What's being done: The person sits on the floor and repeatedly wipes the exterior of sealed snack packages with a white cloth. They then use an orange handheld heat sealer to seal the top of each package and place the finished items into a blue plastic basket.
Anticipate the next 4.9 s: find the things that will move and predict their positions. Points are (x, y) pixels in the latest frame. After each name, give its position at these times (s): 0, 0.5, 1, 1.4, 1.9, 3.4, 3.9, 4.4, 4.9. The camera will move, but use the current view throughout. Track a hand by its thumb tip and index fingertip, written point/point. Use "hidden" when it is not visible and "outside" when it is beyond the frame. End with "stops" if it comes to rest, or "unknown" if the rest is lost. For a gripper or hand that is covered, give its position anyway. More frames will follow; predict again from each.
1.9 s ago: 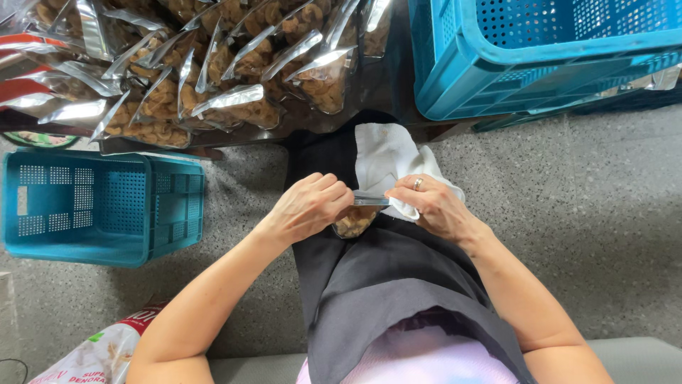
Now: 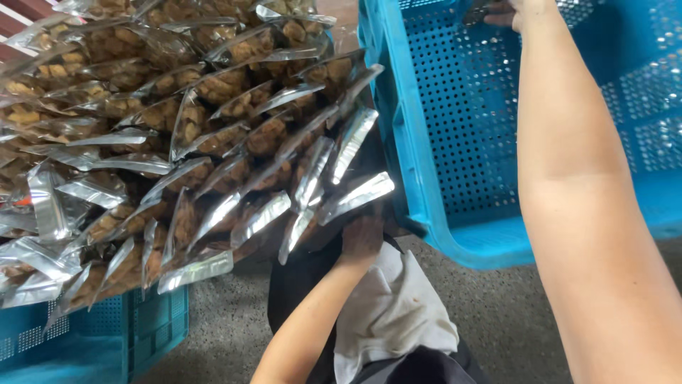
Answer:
white cloth: (392, 309) (392, 309) (392, 309) (392, 309) (406, 287) (389, 316) (431, 290) (397, 325) (424, 282)
clear and silver snack pouch: (357, 203) (347, 189) (343, 182) stops
clear and silver snack pouch: hidden hidden (570, 233) (299, 349) (265, 350) (358, 287) (368, 300) (358, 341) (356, 340)
left hand: (376, 225)/(380, 208) (370, 200)/(359, 171) (326, 372)/(354, 274) (268, 383)/(284, 350) outside/(239, 352) (333, 318)/(342, 299) (328, 318)/(342, 305) (333, 365)/(344, 363) (340, 359)/(335, 371)

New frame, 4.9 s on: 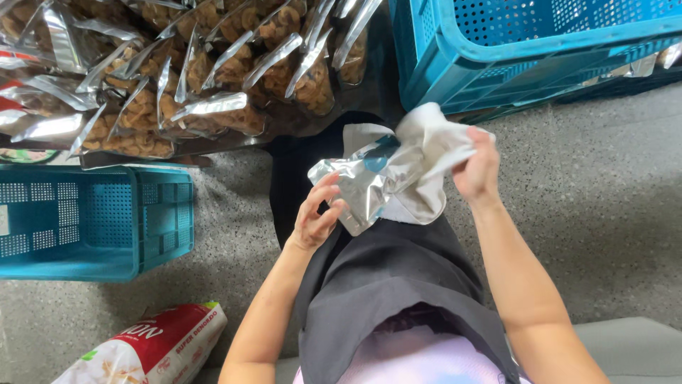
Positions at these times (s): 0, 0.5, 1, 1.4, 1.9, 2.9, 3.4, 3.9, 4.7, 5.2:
white cloth: (426, 160) (387, 190) (406, 170) (419, 175) (415, 181) (405, 175) (424, 184) (445, 177) (413, 169) (407, 163)
clear and silver snack pouch: (362, 181) (352, 184) (352, 182) (352, 183) (368, 211) (369, 202) (369, 196) (374, 195) (371, 198) (369, 200)
left hand: (346, 202)/(341, 204) (346, 187)/(344, 192) (339, 189)/(337, 192) (338, 188)/(336, 188) (397, 165)/(408, 153) (381, 155)/(381, 149) (381, 148)/(376, 147) (403, 154)/(390, 147) (396, 157)/(393, 152) (396, 154)/(391, 144)
right hand: (464, 134)/(442, 129) (407, 228)/(394, 205) (412, 204)/(400, 183) (459, 156)/(446, 150) (427, 201)/(415, 195) (415, 178)/(406, 174) (456, 190)/(448, 184) (478, 150)/(456, 146) (406, 169)/(403, 159) (403, 173)/(408, 158)

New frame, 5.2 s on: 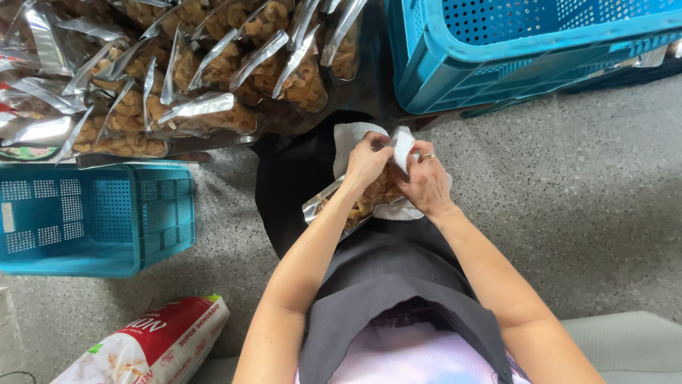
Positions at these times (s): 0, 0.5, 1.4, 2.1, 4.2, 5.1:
white cloth: (401, 160) (402, 160) (412, 178) (393, 187) (393, 187) (413, 190)
clear and silver snack pouch: (362, 197) (363, 194) (364, 192) (292, 163) (259, 114) (259, 114)
clear and silver snack pouch: hidden hidden hidden hidden outside (331, 160)
left hand: (390, 151)/(385, 139) (377, 148)/(379, 145) (384, 144)/(384, 147) (263, 171)/(267, 153) outside (292, 176)/(302, 155)
right hand: (396, 170)/(402, 155) (388, 160)/(396, 152) (412, 192)/(415, 193) (315, 164)/(293, 141) outside (465, 196)/(459, 183)

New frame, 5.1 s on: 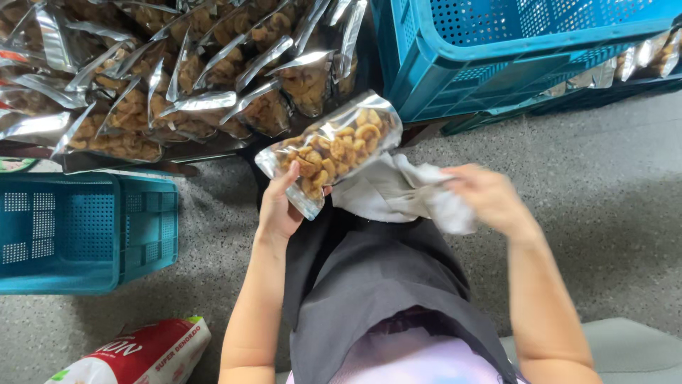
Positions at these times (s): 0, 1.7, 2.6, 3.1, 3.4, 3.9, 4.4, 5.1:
white cloth: (405, 192) (388, 174) (397, 156) (383, 171) (387, 170) (386, 180) (395, 176) (437, 176)
clear and silver snack pouch: (261, 110) (261, 110) (261, 110) (252, 128) (262, 110) stops
clear and silver snack pouch: (332, 151) (330, 184) (372, 193) (366, 189) (370, 186) (340, 186) (344, 185) (361, 170)
left hand: (296, 164)/(303, 148) (333, 190)/(342, 187) (346, 199)/(359, 182) (277, 161)/(245, 156) (291, 139)/(287, 141) (322, 170)/(342, 165) (322, 177)/(339, 171) (318, 166)/(333, 159)
right hand: (457, 189)/(451, 178) (356, 205)/(351, 190) (402, 170)/(385, 171) (398, 159)/(396, 167) (400, 155)/(397, 163) (354, 222)/(349, 203) (365, 211)/(367, 180) (473, 173)/(466, 162)

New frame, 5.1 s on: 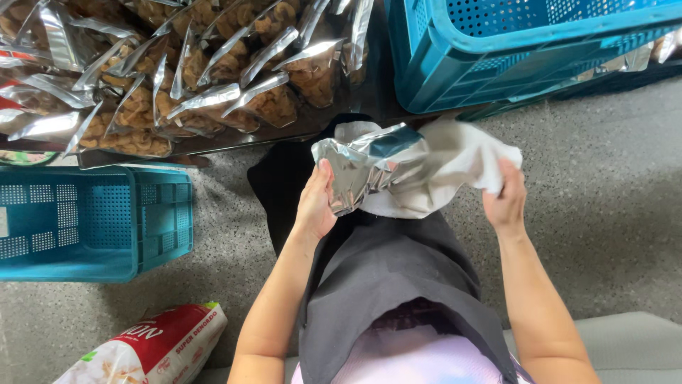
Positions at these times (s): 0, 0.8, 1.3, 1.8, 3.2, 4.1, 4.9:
white cloth: (448, 169) (382, 172) (389, 160) (473, 148) (408, 166) (418, 180) (412, 180)
clear and silver snack pouch: (368, 165) (337, 151) (354, 211) (368, 197) stops
left hand: (323, 162)/(338, 154) (321, 188)/(333, 163) (343, 163)/(351, 165) (371, 151)/(374, 147) (381, 147)/(380, 144) (382, 147)/(382, 151) (378, 147)/(380, 153)
right hand: (485, 168)/(478, 155) (365, 207)/(357, 185) (384, 174)/(378, 160) (561, 144)/(534, 128) (395, 163)/(398, 149) (411, 189)/(411, 183) (404, 183)/(402, 177)

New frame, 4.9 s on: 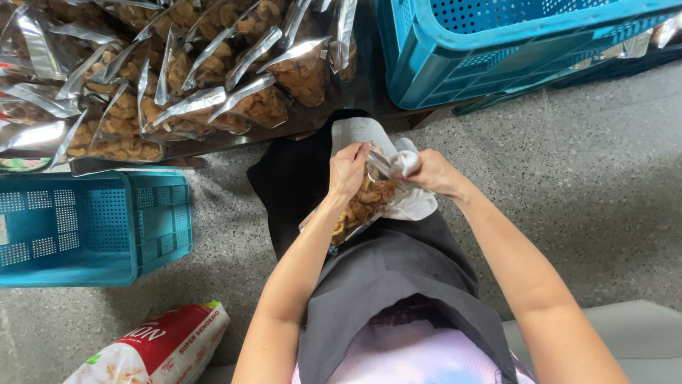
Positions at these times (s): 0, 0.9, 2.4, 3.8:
white cloth: (405, 176) (384, 191) stops
clear and silver snack pouch: (360, 198) (310, 155) (298, 94) (298, 94)
left hand: (369, 144)/(372, 149) (295, 153)/(299, 142) (309, 123)/(287, 123) (160, 220)/(177, 203)
right hand: (397, 180)/(395, 173) (362, 174)/(355, 123) (377, 104)/(381, 89) (272, 150)/(264, 141)

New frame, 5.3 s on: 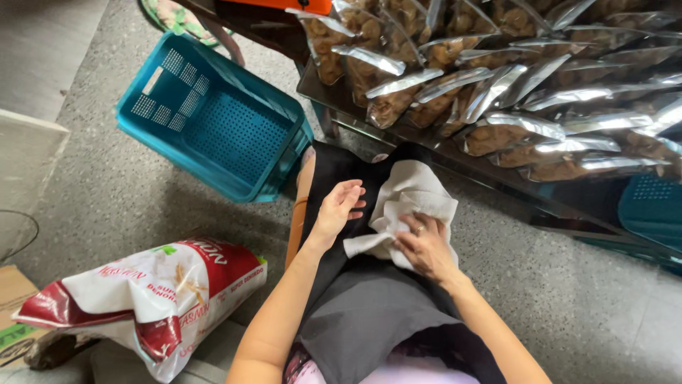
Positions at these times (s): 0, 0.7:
white cloth: (410, 211) (336, 183)
left hand: (355, 188)/(360, 182) (326, 189)/(325, 172)
right hand: (396, 243)/(396, 231) (339, 180)/(332, 173)

